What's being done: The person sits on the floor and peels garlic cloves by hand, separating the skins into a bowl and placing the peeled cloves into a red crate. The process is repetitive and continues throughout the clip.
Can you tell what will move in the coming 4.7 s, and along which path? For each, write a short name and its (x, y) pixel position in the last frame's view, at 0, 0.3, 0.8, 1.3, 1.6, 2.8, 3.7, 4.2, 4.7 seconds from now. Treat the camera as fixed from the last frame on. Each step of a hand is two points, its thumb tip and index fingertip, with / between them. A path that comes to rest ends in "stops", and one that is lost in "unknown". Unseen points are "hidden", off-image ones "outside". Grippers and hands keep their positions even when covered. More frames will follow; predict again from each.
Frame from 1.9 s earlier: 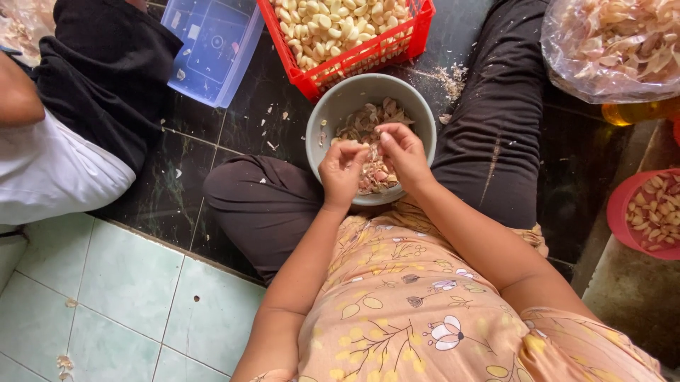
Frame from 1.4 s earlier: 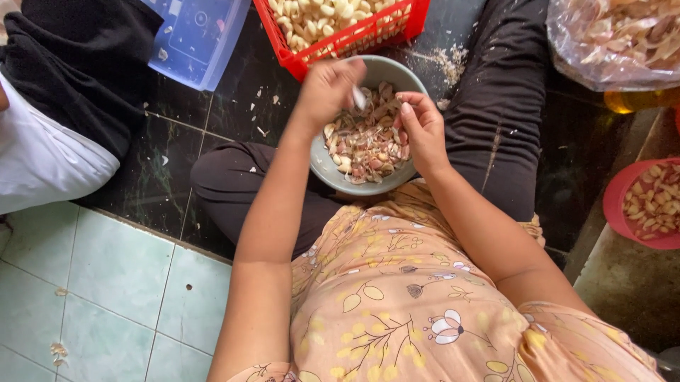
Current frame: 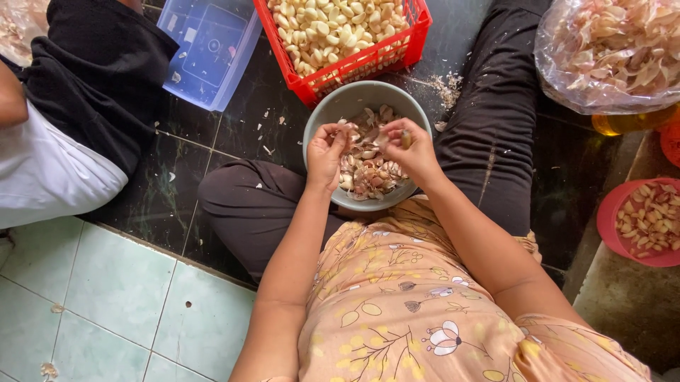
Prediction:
small paring knife: (404, 138) (376, 158) (592, 53) (486, 91) (440, 108) (374, 159) (371, 158) (376, 155) (377, 145)
left hand: (345, 129)/(343, 127) (364, 150)/(356, 139) (361, 155)/(363, 138) (372, 150)/(378, 148) (365, 158)/(369, 157) (366, 159)/(363, 157) (372, 162)/(369, 156) (367, 167)/(368, 158) (366, 165)/(363, 152)
right hand: (377, 148)/(380, 130) (358, 163)/(355, 143) (552, 45)/(555, 59) unknown

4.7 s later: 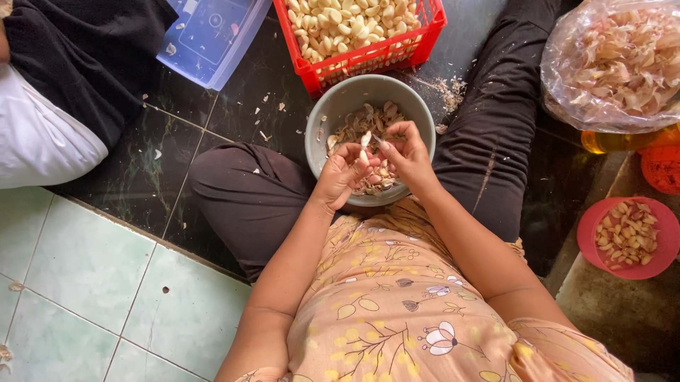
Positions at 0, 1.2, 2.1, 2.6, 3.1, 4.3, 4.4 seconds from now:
small paring knife: (379, 142) (377, 152) (381, 133) (389, 131) (413, 125) (371, 154) (371, 154)
left hand: (366, 161)/(363, 148) (369, 158)/(358, 148) (368, 162)/(362, 150) (361, 151)/(363, 141) (362, 144)/(360, 142) (362, 155)/(358, 149) (358, 154)/(354, 150)
right hand: (383, 144)/(384, 130) (378, 156)/(371, 137) (388, 141)/(382, 124) (391, 137)/(386, 123) (399, 133)/(404, 118) (375, 157)/(364, 140) (376, 158)/(365, 144)

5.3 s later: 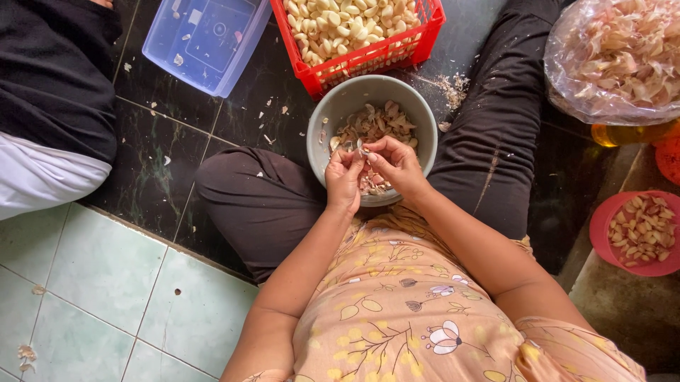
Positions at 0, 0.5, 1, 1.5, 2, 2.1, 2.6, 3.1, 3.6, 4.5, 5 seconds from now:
small paring knife: (368, 153) (377, 145) (390, 139) (379, 145) (374, 148) (372, 149) (370, 160) (379, 150) (375, 149) (406, 126) (376, 148)
left hand: (363, 151)/(357, 157) (364, 154)/(367, 148) (365, 159)/(363, 145) (364, 154)/(362, 140) (365, 153)/(357, 136) (366, 153)/(357, 137) (362, 156)/(353, 144) (369, 158)/(360, 147) (367, 152)/(362, 142) (374, 155)/(369, 148) (373, 148)/(366, 138)
right hand: (368, 154)/(365, 145) (380, 147)/(377, 145) (384, 149)/(381, 123) (382, 148)/(378, 133) (376, 150)/(370, 143) (376, 151)/(370, 143) (369, 163)/(363, 150) (380, 153)/(374, 134) (378, 149)/(372, 142) (404, 127)/(403, 120) (378, 153)/(370, 137)

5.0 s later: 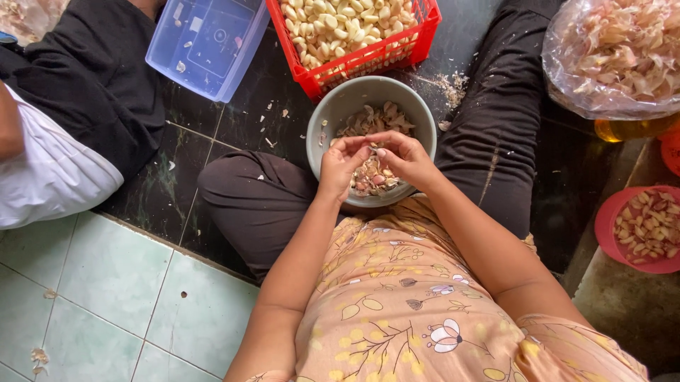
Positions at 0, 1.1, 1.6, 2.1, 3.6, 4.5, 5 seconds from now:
small paring knife: (375, 147) (370, 150) (381, 144) (370, 153) (404, 132) (385, 144) (373, 158)
left hand: (372, 147)/(365, 137) (369, 155)/(365, 150) (371, 163)/(367, 149) (367, 155)/(354, 139) (361, 92)/(352, 67) (376, 156)/(370, 146) (371, 156)/(359, 149)
right hand: (377, 152)/(369, 136) (374, 147)/(371, 144) (378, 141)/(373, 135) (371, 157)/(365, 145) (399, 126)/(401, 127) (387, 146)/(380, 133) (378, 156)/(367, 145)

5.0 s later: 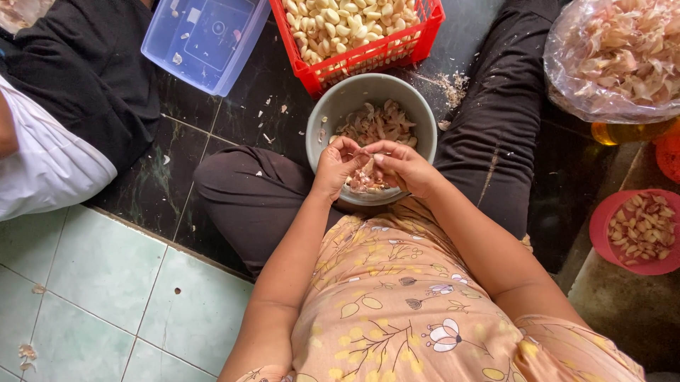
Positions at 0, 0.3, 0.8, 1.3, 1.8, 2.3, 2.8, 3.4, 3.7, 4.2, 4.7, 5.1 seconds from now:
small paring knife: (373, 155) (385, 145) (371, 149) (368, 152) (376, 147) (367, 148) (370, 154) (376, 146) (370, 149) stops
right hand: (378, 154)/(367, 142) (382, 145)/(381, 135) (374, 152)/(366, 138) (369, 155)/(366, 147) (378, 144)/(375, 142) (372, 149)/(366, 141) (367, 157)/(361, 141) (378, 145)/(375, 131) (372, 151)/(366, 143) (371, 149)/(363, 143) (370, 152)/(363, 134) (370, 145)/(364, 139)

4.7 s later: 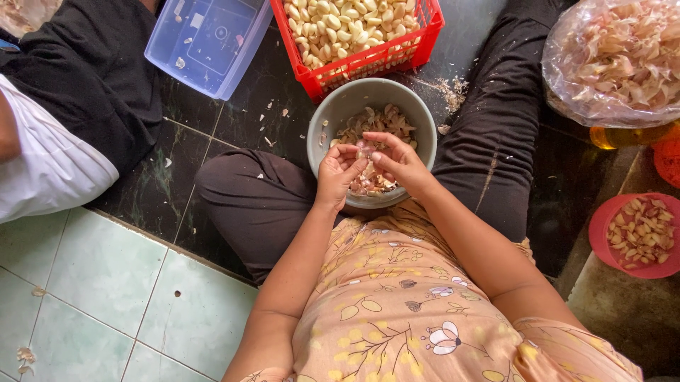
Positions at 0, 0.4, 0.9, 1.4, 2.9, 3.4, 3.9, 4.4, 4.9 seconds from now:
small paring knife: (372, 151) (372, 149) (375, 153) (383, 141) (372, 152) (370, 161) (376, 154) (384, 153) (373, 155)
garlic piece with dry stem: hidden hidden hidden hidden (358, 139) (356, 146) (362, 148) (355, 152) (364, 153)
left hand: (368, 158)/(358, 146) (370, 160)/(361, 146) (360, 155)/(354, 143) (356, 153)/(350, 145) (357, 149)/(352, 143) (355, 148)/(352, 150) (360, 150)/(357, 151) (362, 156)/(354, 147) (365, 159)/(358, 156)
right hand: (372, 154)/(365, 136) (372, 147)/(366, 142) (375, 153)/(373, 144) (386, 143)/(383, 131) (379, 156)/(372, 136) (372, 160)/(363, 137) (378, 152)/(368, 139) (381, 153)/(374, 122) (372, 157)/(364, 146)

